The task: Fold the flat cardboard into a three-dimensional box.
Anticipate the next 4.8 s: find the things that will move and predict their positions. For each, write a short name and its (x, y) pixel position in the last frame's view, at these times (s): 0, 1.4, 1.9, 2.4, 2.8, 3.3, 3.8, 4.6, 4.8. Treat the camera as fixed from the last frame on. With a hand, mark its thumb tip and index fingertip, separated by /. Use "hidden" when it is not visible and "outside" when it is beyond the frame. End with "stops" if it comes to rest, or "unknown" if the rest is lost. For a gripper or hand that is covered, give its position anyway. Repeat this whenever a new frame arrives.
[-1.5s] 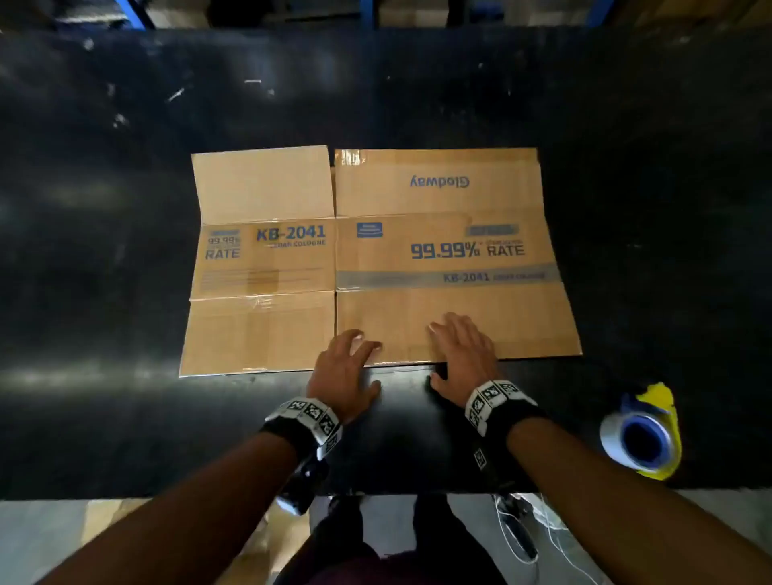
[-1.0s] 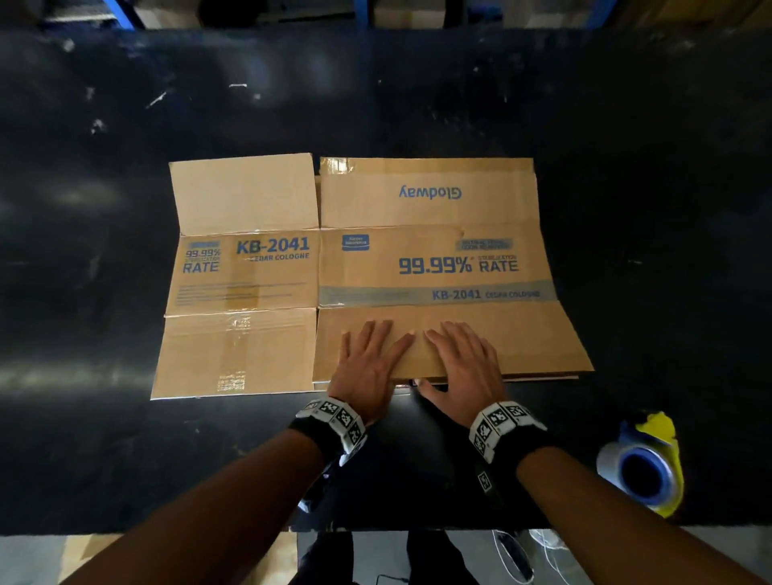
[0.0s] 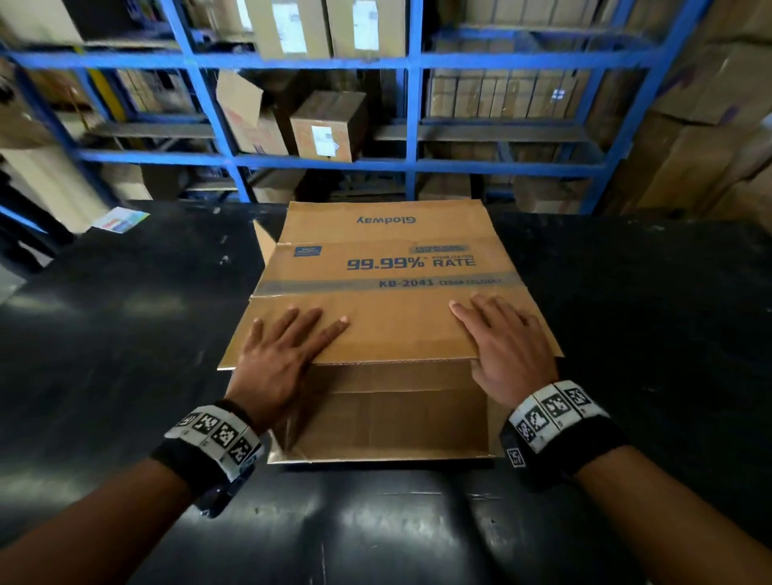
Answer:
brown cardboard box: (388, 320) (388, 318) (389, 319) (394, 314) (394, 311) (393, 305) (396, 272) (395, 333) (397, 331)
left hand: (321, 366)/(338, 312) (309, 405)/(323, 347) (285, 395)/(280, 346) (294, 488)/(282, 454) (312, 468)/(298, 445) (306, 419)/(286, 406) (259, 255)/(246, 283) (276, 395)/(277, 376) (298, 377)/(293, 367)
right hand: (472, 357)/(459, 303) (482, 395)/(483, 346) (498, 388)/(514, 344) (497, 471)/(502, 453) (471, 454)/(488, 431) (477, 411)/(495, 395) (508, 249)/(550, 287) (519, 385)/(514, 379) (498, 390)/(498, 376)

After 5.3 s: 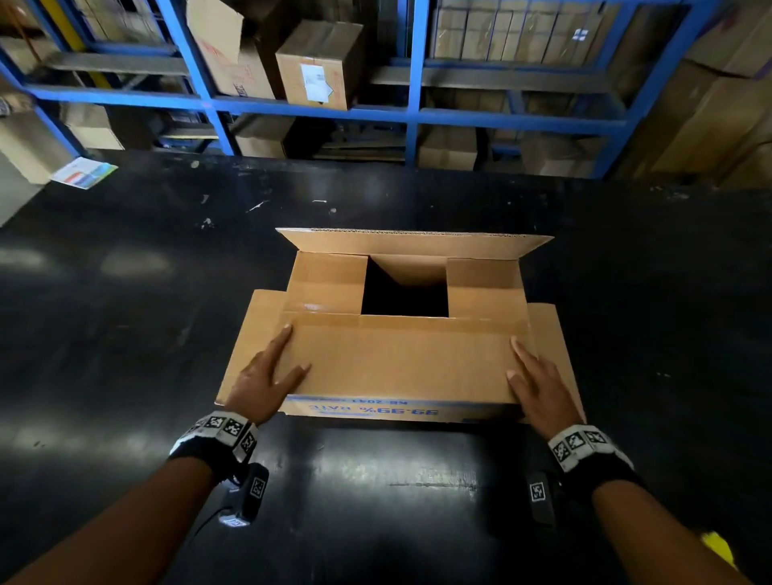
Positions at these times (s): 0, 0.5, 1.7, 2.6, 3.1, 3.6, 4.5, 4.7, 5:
brown cardboard box: (404, 332) (404, 322) (407, 308) (410, 257) (398, 346) (400, 354) (403, 366) (404, 368) (410, 369)
left hand: (307, 363)/(289, 325) (309, 365)/(273, 313) (284, 257)/(262, 225) (316, 274)/(271, 219) (321, 358)/(282, 312) (320, 367)/(282, 321) (408, 391)/(398, 337) (476, 399)/(470, 348) (477, 398)/(464, 350)
right hand: (507, 373)/(514, 336) (503, 285)/(539, 220) (529, 274)/(551, 236) (505, 288)/(552, 230) (481, 376)/(517, 322) (481, 367)/(519, 323) (486, 382)/(522, 339) (485, 382)/(523, 339) (487, 381)/(534, 339)

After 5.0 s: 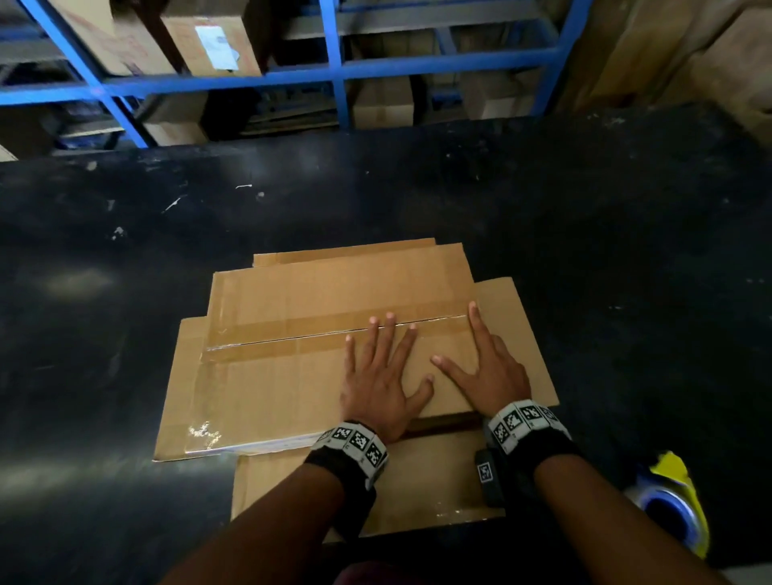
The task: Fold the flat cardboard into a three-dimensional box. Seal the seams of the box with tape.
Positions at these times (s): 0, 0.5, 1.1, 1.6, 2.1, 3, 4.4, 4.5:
brown cardboard box: (350, 362) (375, 370) (407, 384) (367, 403) (328, 413) (296, 391) stops
yellow and blue tape dispenser: (671, 504) (686, 493) (644, 461) (461, 322) (373, 341) (167, 359) (194, 367) (194, 369)
left hand: (428, 376)/(409, 327) (427, 374)/(410, 326) (428, 380)/(409, 332) (437, 418)/(409, 366) (276, 410)/(254, 361) (162, 351)/(169, 337) (190, 372)/(181, 356) (197, 377)/(188, 360)
right hand: (436, 356)/(477, 303) (645, 470)/(688, 449) (629, 463)/(640, 459) (454, 316)/(456, 287) (397, 333)/(400, 317) (237, 384)/(228, 335) (268, 382)/(254, 330) (269, 383)/(254, 331)

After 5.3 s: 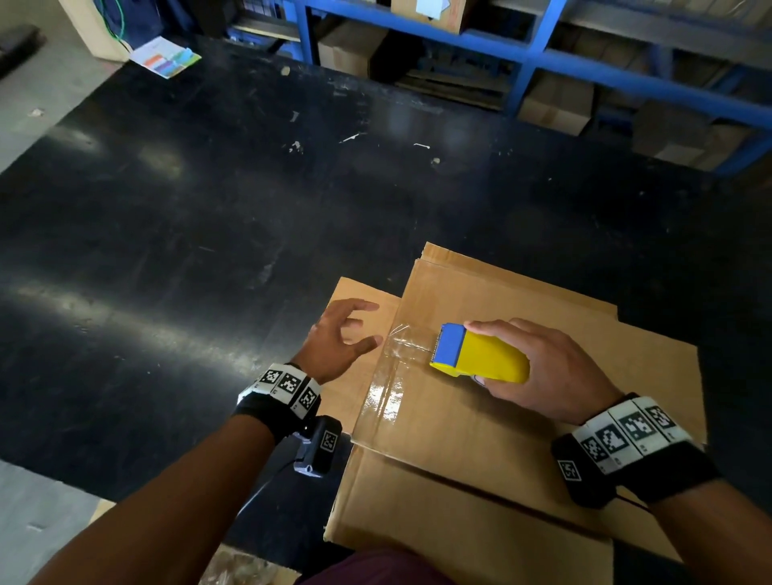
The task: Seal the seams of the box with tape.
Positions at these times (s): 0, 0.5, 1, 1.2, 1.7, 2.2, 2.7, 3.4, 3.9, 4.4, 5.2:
brown cardboard box: (525, 408) (520, 411) (541, 431) (559, 438) (551, 438) (553, 425) (536, 420) (514, 411) (503, 404) (506, 403) (511, 409)
yellow and blue tape dispenser: (479, 356) (491, 361) (632, 405) (624, 405) (666, 418) outside outside outside outside (741, 469) outside
left hand: (380, 336)/(376, 306) (426, 379)/(426, 315) (427, 381)/(430, 318) (467, 392)/(471, 325) (562, 440)/(560, 356) (578, 444)/(574, 356) (577, 444)/(574, 356) (571, 443)/(571, 355) (574, 455)/(617, 386) (675, 494)/(678, 422) outside/(769, 428)
right hand: (478, 383)/(472, 320) (499, 391)/(478, 334) (642, 438)/(612, 371) (626, 433)/(605, 373) (675, 444)/(651, 386) outside outside outside outside/(751, 433) (758, 485)/(715, 436) outside

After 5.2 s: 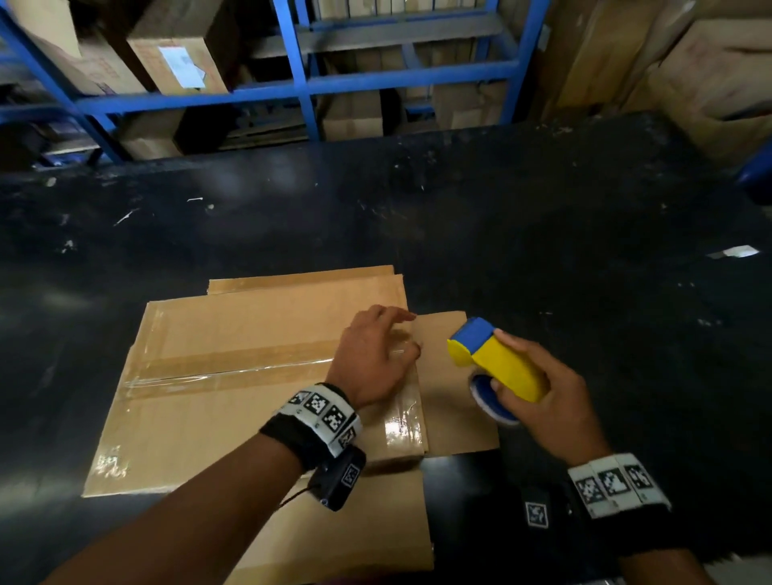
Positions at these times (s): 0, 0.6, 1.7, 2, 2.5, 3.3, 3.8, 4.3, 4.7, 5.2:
brown cardboard box: (271, 398) (289, 388) (289, 388) (289, 388) (289, 388) (271, 390) (279, 394) (275, 395) stops
yellow and blue tape dispenser: (497, 368) (446, 396) (404, 347) (396, 335) (392, 339) (390, 347) (405, 489) (400, 573) (405, 544) (420, 577)
left hand: (420, 344)/(416, 320) (406, 324)/(415, 314) (387, 246)/(390, 228) (388, 258)/(393, 240) (389, 279)/(395, 268) (345, 453)/(363, 338) (349, 461)/(376, 346) (349, 463)/(378, 347) (356, 469)/(393, 372) (406, 486)/(428, 432)
right hand: (492, 389)/(500, 335) (433, 428)/(469, 371) (371, 369)/(419, 319) (371, 350)/(412, 310) (370, 347)/(411, 315) (374, 359)/(414, 320) (377, 510)/(422, 460) outside/(425, 549) (389, 562)/(423, 522) outside/(433, 556)

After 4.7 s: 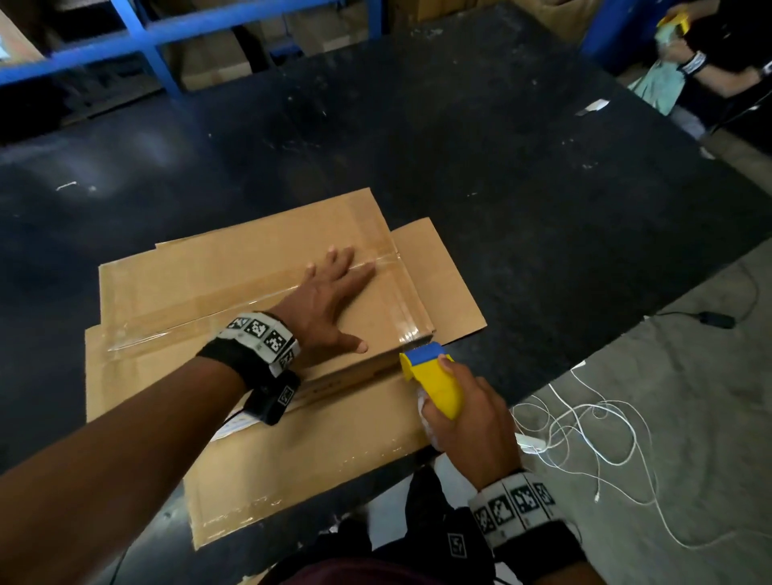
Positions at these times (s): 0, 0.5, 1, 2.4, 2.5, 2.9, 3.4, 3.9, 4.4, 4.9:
brown cardboard box: (259, 328) (261, 331) (296, 303) (345, 286) stops
yellow and blue tape dispenser: (432, 382) (450, 405) (490, 351) (206, 299) (205, 301) (180, 314) (175, 315) (163, 310) (185, 327) (203, 322)
left hand: (370, 346)/(370, 261) (416, 344)/(418, 300) (442, 250)/(435, 215) (175, 264)/(185, 249) (166, 260)/(181, 245) (169, 270)/(172, 246) (153, 256)/(175, 248) (153, 262)/(158, 239) (151, 233)/(151, 214) (184, 264)/(186, 248)
right hand: (425, 397)/(439, 363) (446, 412)/(454, 389) (475, 360)/(498, 321) (203, 323)/(217, 265) (200, 326)/(215, 268) (167, 338)/(198, 279) (170, 342)/(190, 281) (159, 338)/(175, 274) (173, 358)/(190, 292) (190, 350)/(207, 291)

